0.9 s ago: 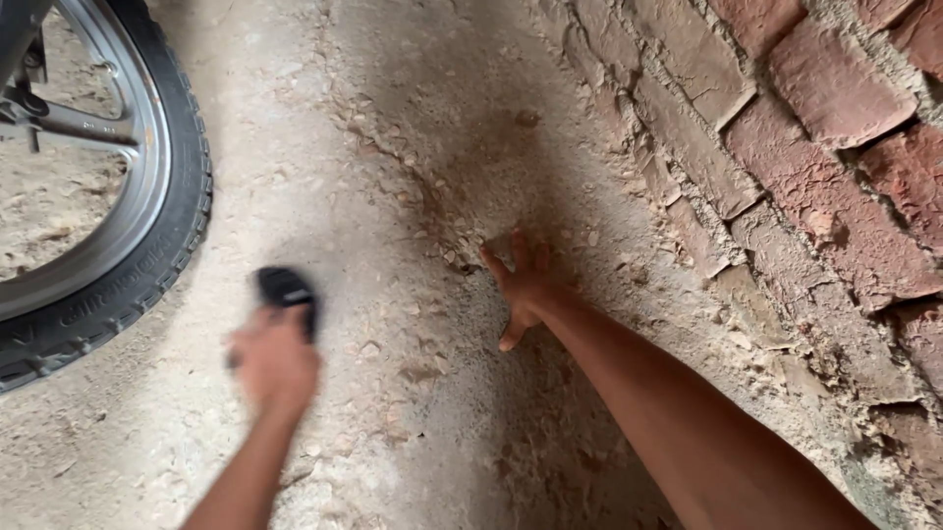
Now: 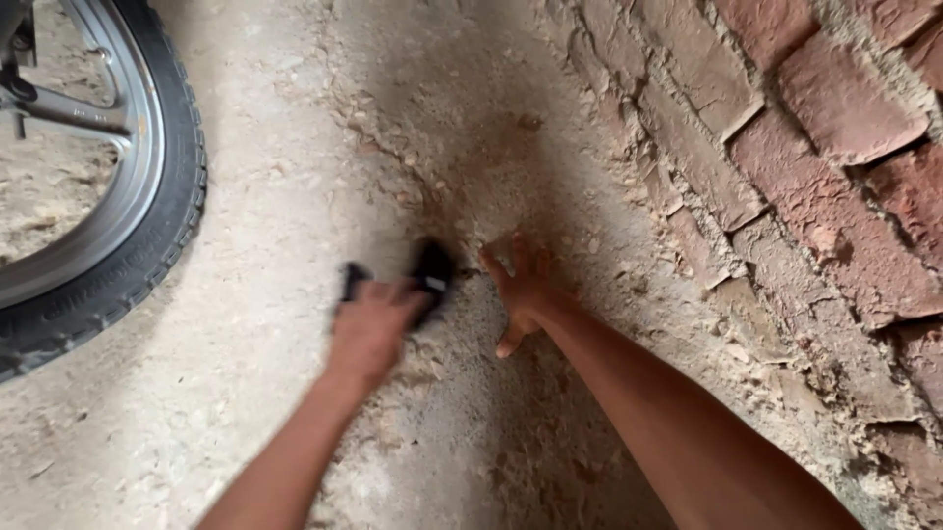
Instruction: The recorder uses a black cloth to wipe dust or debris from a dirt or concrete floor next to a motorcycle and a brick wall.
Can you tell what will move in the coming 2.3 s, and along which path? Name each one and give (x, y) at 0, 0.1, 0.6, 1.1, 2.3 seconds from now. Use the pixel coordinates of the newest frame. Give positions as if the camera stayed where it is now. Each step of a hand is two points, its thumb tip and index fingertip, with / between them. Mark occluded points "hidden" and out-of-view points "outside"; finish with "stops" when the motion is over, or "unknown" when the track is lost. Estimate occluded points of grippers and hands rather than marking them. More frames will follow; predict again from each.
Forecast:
black cloth: (395, 290) (424, 292) (256, 288) (342, 290) (409, 337)
left hand: (383, 319)/(420, 295) (414, 324)/(451, 302) (274, 328)/(287, 298) (308, 331)/(358, 300) (394, 383)/(436, 338)

